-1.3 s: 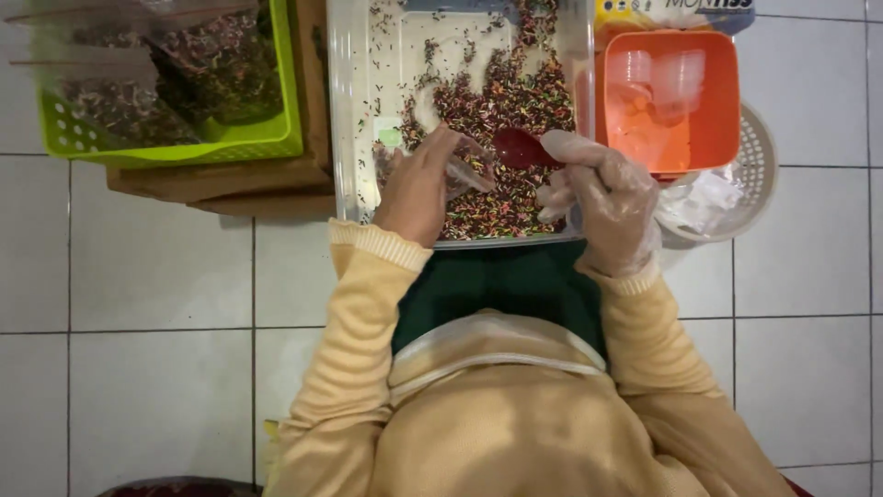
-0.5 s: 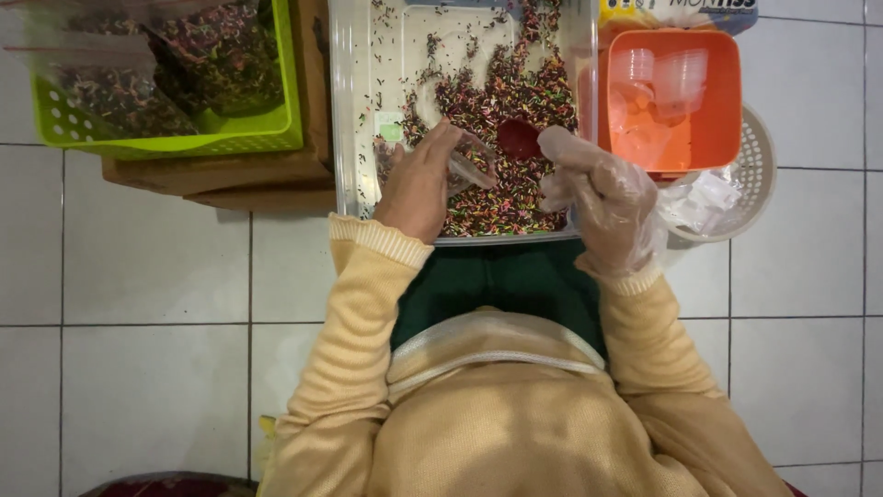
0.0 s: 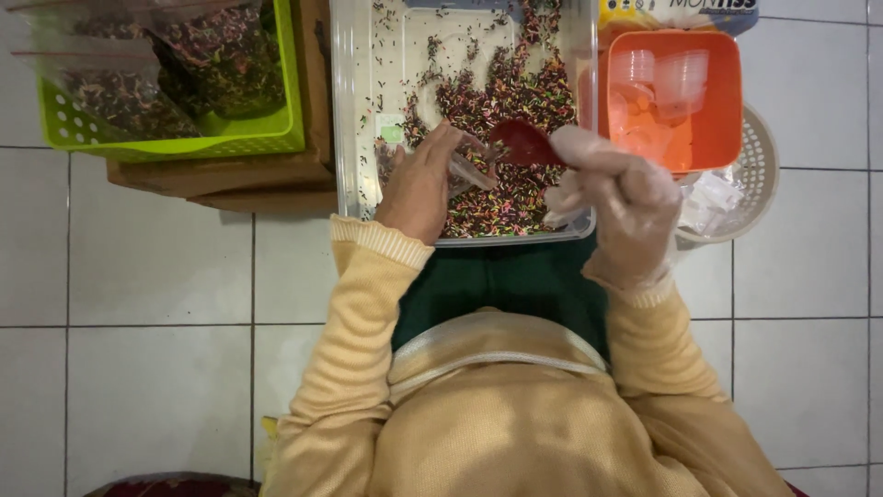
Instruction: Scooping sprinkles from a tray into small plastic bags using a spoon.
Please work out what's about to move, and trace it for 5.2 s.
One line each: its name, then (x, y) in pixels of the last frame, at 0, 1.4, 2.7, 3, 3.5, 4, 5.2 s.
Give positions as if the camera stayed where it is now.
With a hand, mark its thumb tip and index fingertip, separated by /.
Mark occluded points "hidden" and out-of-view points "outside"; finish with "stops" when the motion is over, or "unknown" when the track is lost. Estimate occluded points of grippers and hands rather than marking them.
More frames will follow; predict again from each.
dark red plastic spoon: (530, 144) (536, 138) (535, 157) (542, 156) (543, 165) (556, 167) (544, 160)
left hand: (440, 172)/(457, 138) (438, 171)/(457, 137) (439, 172)/(457, 138) (438, 172)/(455, 137) (438, 172)/(476, 150) stops
right hand: (571, 161)/(568, 148) (569, 160)/(558, 155) (579, 154)/(564, 149) (597, 160)/(588, 145) (587, 175)/(569, 161) (609, 166)/(592, 152) (602, 180)/(597, 164)

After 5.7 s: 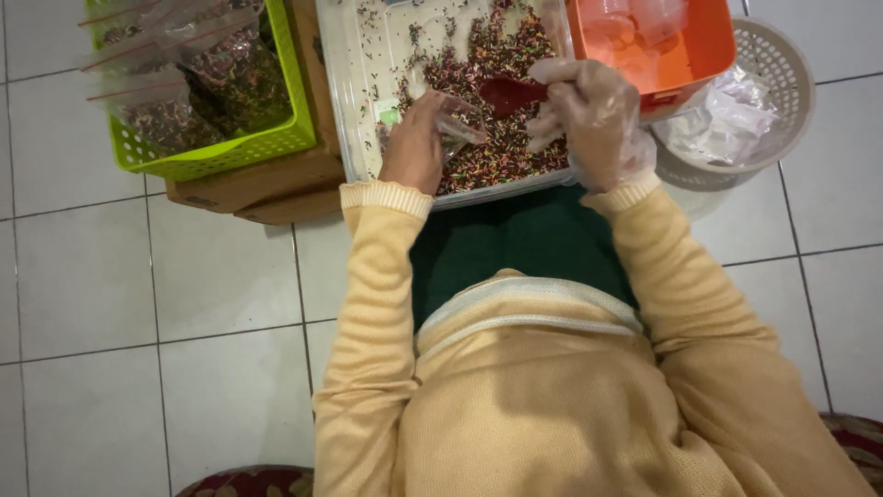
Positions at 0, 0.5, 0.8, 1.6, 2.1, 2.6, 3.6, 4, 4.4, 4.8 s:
dark red plastic spoon: (515, 94) (510, 73) (500, 63) (512, 51) (513, 77) (510, 83) (517, 86) (520, 98) (506, 89) (516, 101)
left hand: (431, 129)/(459, 109) (432, 131)/(446, 98) (432, 135)/(442, 97) (443, 126)/(461, 107) (432, 134)/(443, 97) (430, 136)/(443, 99) (432, 136)/(442, 99) (433, 135)/(443, 100) (441, 136)/(460, 107) (444, 133)/(452, 101)
right hand: (565, 74)/(535, 77) (570, 57)/(558, 76) (545, 51)/(522, 47) (567, 39)/(545, 50) (558, 49)/(543, 65) (559, 66)/(547, 74) (557, 78)/(544, 81) (573, 66)/(577, 105) (555, 77)/(542, 88) (579, 70)/(579, 114)

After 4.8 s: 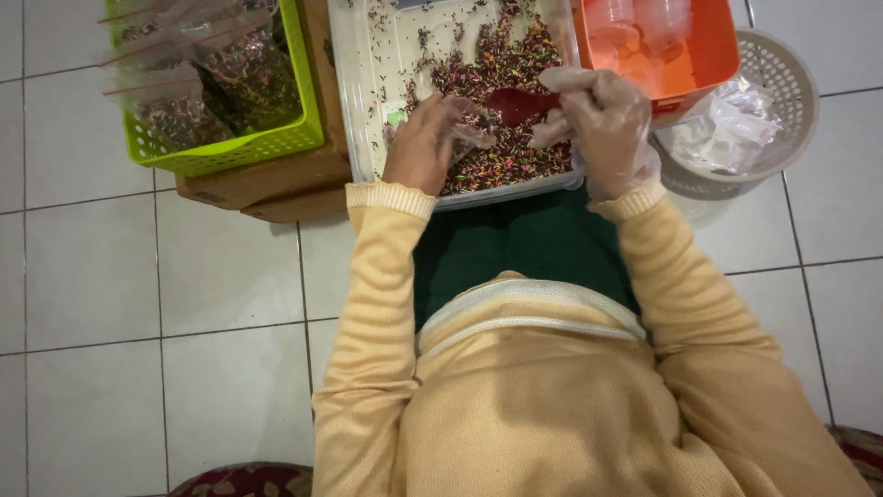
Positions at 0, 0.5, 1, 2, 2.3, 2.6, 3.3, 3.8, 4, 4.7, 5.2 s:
dark red plastic spoon: (521, 104) (496, 88) (514, 82) (501, 72) (482, 67) (498, 73) (512, 62) (520, 77) (503, 74) (519, 79) (509, 58)
left hand: (449, 135)/(458, 104) (444, 132)/(450, 107) (442, 124)/(454, 99) (445, 127)/(456, 117) (450, 130)/(457, 119) (458, 139)/(457, 118) (451, 133)/(456, 122) (449, 126)/(455, 118) (448, 127)/(454, 118) (451, 131)/(455, 117) (447, 121)/(454, 109)
right hand: (584, 75)/(583, 118) (544, 96)/(541, 84) (553, 67)/(536, 62) (543, 60)/(535, 64) (546, 58)/(574, 7) (537, 70)/(535, 69) (551, 70)/(549, 62) (553, 60)/(556, 61) (556, 68)/(550, 64) (567, 69)/(567, 68) (557, 70)/(552, 53)

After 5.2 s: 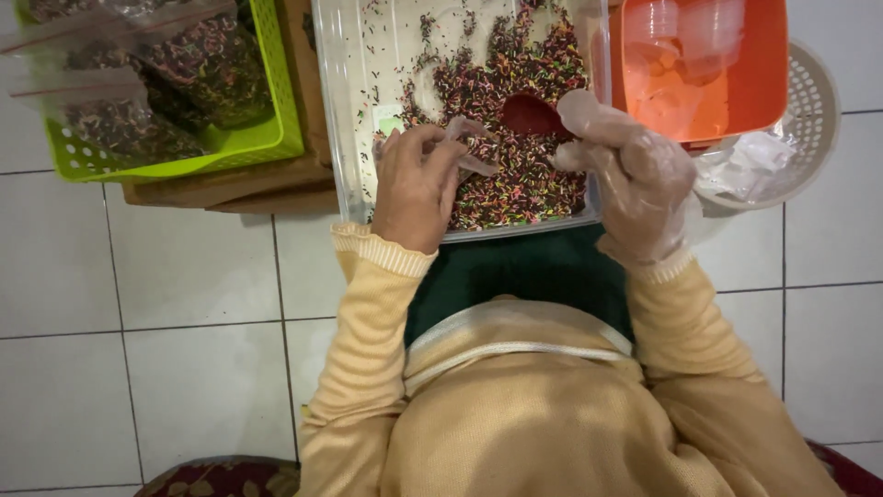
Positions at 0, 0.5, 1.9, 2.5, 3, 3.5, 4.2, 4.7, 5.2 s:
dark red plastic spoon: (537, 117) (548, 126) (560, 123) (527, 126) (546, 117) (542, 116) (521, 133) (555, 161) (551, 157)
right hand: (593, 142)/(590, 120) (608, 120)/(605, 140) (609, 134)/(604, 140) (592, 137)/(619, 124) (606, 99)/(585, 110) (601, 120)/(599, 110) (567, 159)/(570, 146) (616, 140)/(580, 143) (605, 151)/(598, 160)

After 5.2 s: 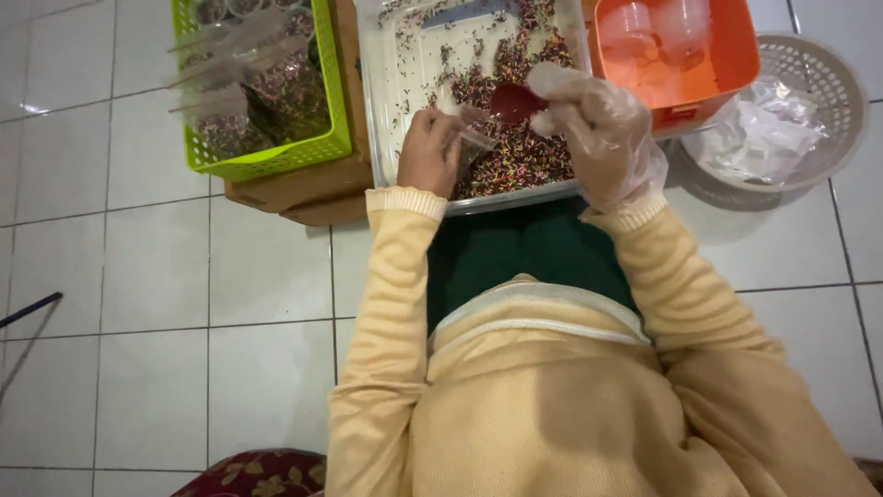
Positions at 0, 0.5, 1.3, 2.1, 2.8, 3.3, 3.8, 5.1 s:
dark red plastic spoon: (519, 102) (553, 116) (568, 113) (528, 70) (505, 79) (512, 90) (478, 71) (499, 68)
small clear zip bag: (470, 138) (442, 133) (452, 127) (461, 112) (453, 101) (467, 120) stops
left hand: (457, 136)/(460, 125) (423, 115)/(425, 114) (430, 127)/(435, 118) (448, 115)/(451, 103) (461, 147)/(424, 77) (439, 172)/(431, 126) stops
right hand: (561, 93)/(555, 99) (593, 95)/(583, 109) (604, 112)/(597, 117) (559, 54)/(555, 50) (528, 70)/(529, 62) (550, 86)/(537, 76) (524, 83)/(522, 69) (543, 68)/(528, 62)

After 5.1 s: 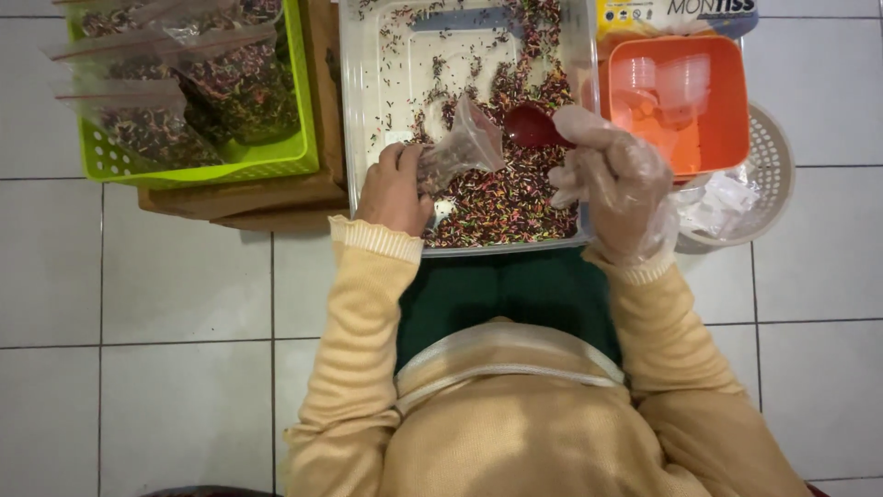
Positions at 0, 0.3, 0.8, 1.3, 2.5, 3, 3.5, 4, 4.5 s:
dark red plastic spoon: (535, 127) (530, 152) (520, 125) (528, 153) (527, 152) (532, 132) (531, 141) (547, 151) (528, 132)
left hand: (426, 203)/(419, 152) (425, 201)/(418, 151) (425, 201)/(417, 151) (446, 195)/(444, 127) (458, 162)/(474, 149) (455, 166)/(469, 136) (462, 170)/(469, 144) (456, 167)/(465, 142) (452, 170)/(464, 145)
right hand: (587, 140)/(569, 128) (573, 152)/(560, 140) (586, 137)/(576, 129) (564, 162)/(551, 157) (570, 155)/(558, 150) (600, 143)/(585, 140) (578, 156)/(569, 154) (605, 145)/(586, 151) (580, 156)/(573, 152)

